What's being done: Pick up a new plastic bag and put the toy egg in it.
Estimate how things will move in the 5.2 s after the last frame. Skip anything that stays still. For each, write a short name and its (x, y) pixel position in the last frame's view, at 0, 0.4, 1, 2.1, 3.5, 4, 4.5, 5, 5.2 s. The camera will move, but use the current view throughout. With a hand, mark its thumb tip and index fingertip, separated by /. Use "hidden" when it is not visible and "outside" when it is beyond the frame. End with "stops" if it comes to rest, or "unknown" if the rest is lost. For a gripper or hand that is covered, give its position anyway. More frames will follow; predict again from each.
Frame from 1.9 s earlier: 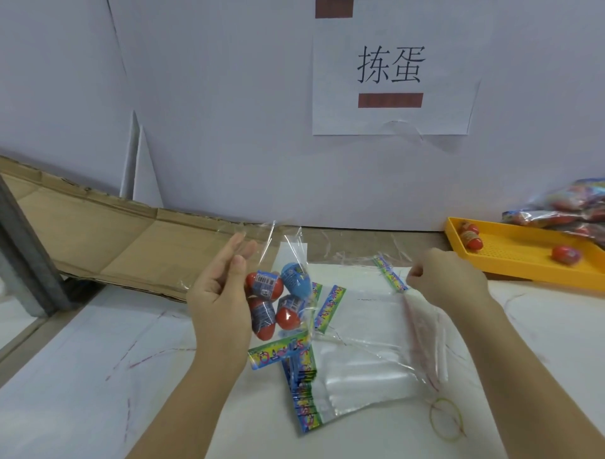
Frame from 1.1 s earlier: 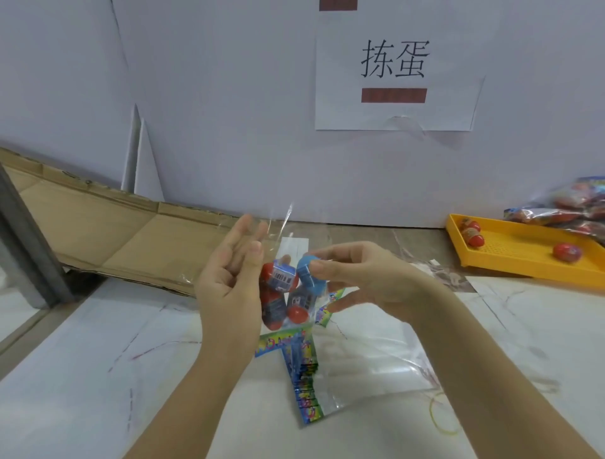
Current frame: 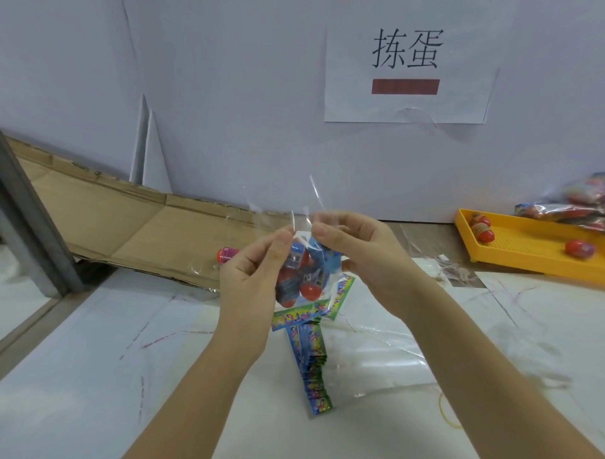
clear bag of red and blue toy eggs: (302, 268) (306, 268) (336, 300) (338, 308) (348, 311) (351, 310) (352, 306) (344, 290) (340, 286)
left hand: (289, 236)/(303, 231) (272, 234)/(286, 225) (315, 260)/(322, 259) (304, 271)/(309, 253) (303, 291)/(321, 295) (343, 307)/(323, 291) (337, 303)/(333, 272) (334, 300)/(322, 248) (324, 290)/(320, 246)
right hand: (312, 233)/(305, 229) (333, 227)/(325, 233) (371, 266)/(369, 265) (378, 268)/(378, 259) (391, 272)/(391, 262) (397, 272)/(393, 263) (405, 240)/(367, 247) (390, 283)/(386, 276) (388, 272)/(386, 257)

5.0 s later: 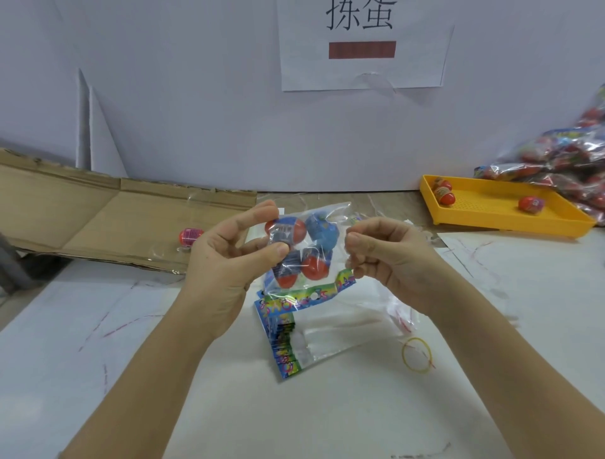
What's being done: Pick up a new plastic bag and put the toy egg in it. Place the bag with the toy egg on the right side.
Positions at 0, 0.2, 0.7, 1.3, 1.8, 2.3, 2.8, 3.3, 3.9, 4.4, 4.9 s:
clear bag of red and blue toy eggs: (304, 256) (299, 252) (304, 304) (314, 280) (310, 252) (497, 168) outside hidden hidden hidden hidden
clear plastic bag with colorful header: hidden hidden hidden hidden hidden (341, 275) (341, 275) (341, 275) (335, 282) (332, 271) (326, 245)
left hand: (295, 267)/(279, 215) (283, 257)/(276, 214) (285, 235)/(293, 219) (288, 242)/(298, 248) (269, 225)/(278, 215) (306, 275)/(315, 259) (299, 273)/(309, 255) (319, 283)/(318, 282) (311, 284)/(316, 280) (274, 248)/(281, 246) (271, 243)/(278, 237)
right hand: (348, 245)/(345, 239) (347, 235)/(346, 220) (328, 292)/(317, 276) (333, 244)/(344, 211) (327, 251)/(323, 245) (518, 173)/(524, 170) outside (347, 278)/(355, 252) (344, 278)/(351, 283) (377, 244)/(372, 241) (402, 256)/(387, 240)

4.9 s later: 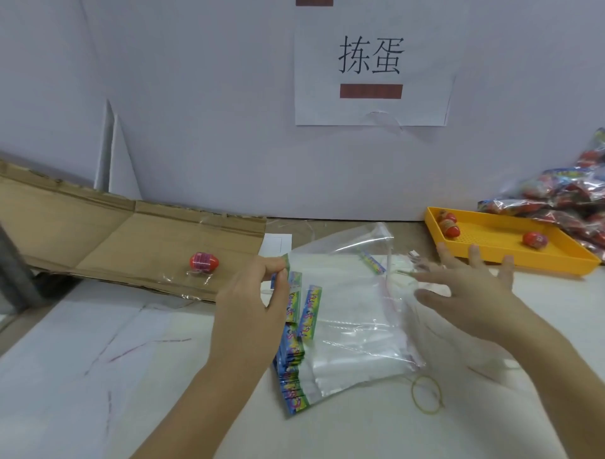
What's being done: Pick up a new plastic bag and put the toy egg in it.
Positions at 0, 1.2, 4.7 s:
clear plastic bag with colorful header: (336, 276) (342, 285) (285, 285)
red toy egg with purple-pink label: (203, 262) (203, 262) (383, 238)
left hand: (282, 272)/(290, 267) (284, 278)/(293, 274) (275, 273)/(273, 246)
right hand: (410, 289)/(394, 272) (418, 230)/(413, 247) (381, 240)/(369, 235)

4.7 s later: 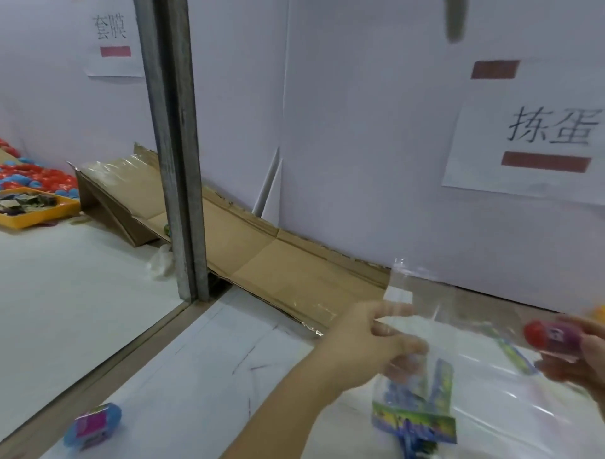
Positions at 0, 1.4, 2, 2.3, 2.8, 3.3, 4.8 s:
clear plastic bag with colorful header: (421, 355) outside (463, 435) (469, 412) (461, 399) (444, 379) (478, 389)
red toy egg with purple-pink label: (554, 337) (462, 390) (443, 394) (428, 403) (434, 386) (412, 388) (434, 387)
red toy egg with tan label: outside outside outside outside outside outside (520, 330)
left hand: (420, 341)/(417, 310) (509, 437)/(509, 383) (483, 416)/(475, 360) (467, 385)/(466, 344) (476, 381)/(470, 385) (453, 367)/(456, 375) outside/(484, 360)
right hand: (553, 339)/(531, 327) (510, 387)/(479, 382) (545, 410)/(460, 378) (498, 396)/(537, 311) (465, 387)/(452, 374) (531, 341)/(523, 321) (528, 335)/(516, 308)

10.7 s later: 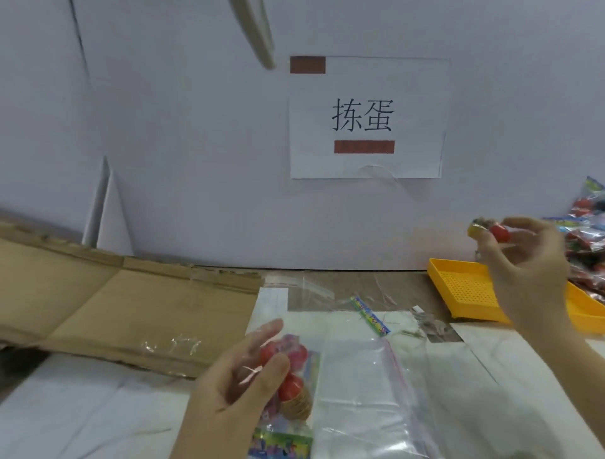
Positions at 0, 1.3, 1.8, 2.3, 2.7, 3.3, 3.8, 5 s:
clear plastic bag with colorful header: hidden (310, 407) (282, 390) (290, 374) (290, 379) (291, 380) (293, 394) (281, 366)
red toy egg with purple-pink label: hidden (286, 448) (258, 415) (274, 409) (273, 413) (276, 415) (273, 423) (262, 396)
red toy egg with tan label: hidden (317, 442) (295, 406) (308, 397) (311, 401) (314, 401) (314, 414) (302, 389)
red toy egg with pink label: hidden (329, 411) (290, 380) (304, 360) (303, 364) (302, 363) (300, 381) (296, 356)
red toy egg with orange label: hidden (291, 363) (258, 358) (271, 348) (267, 349) (264, 352) (267, 361) (256, 337)

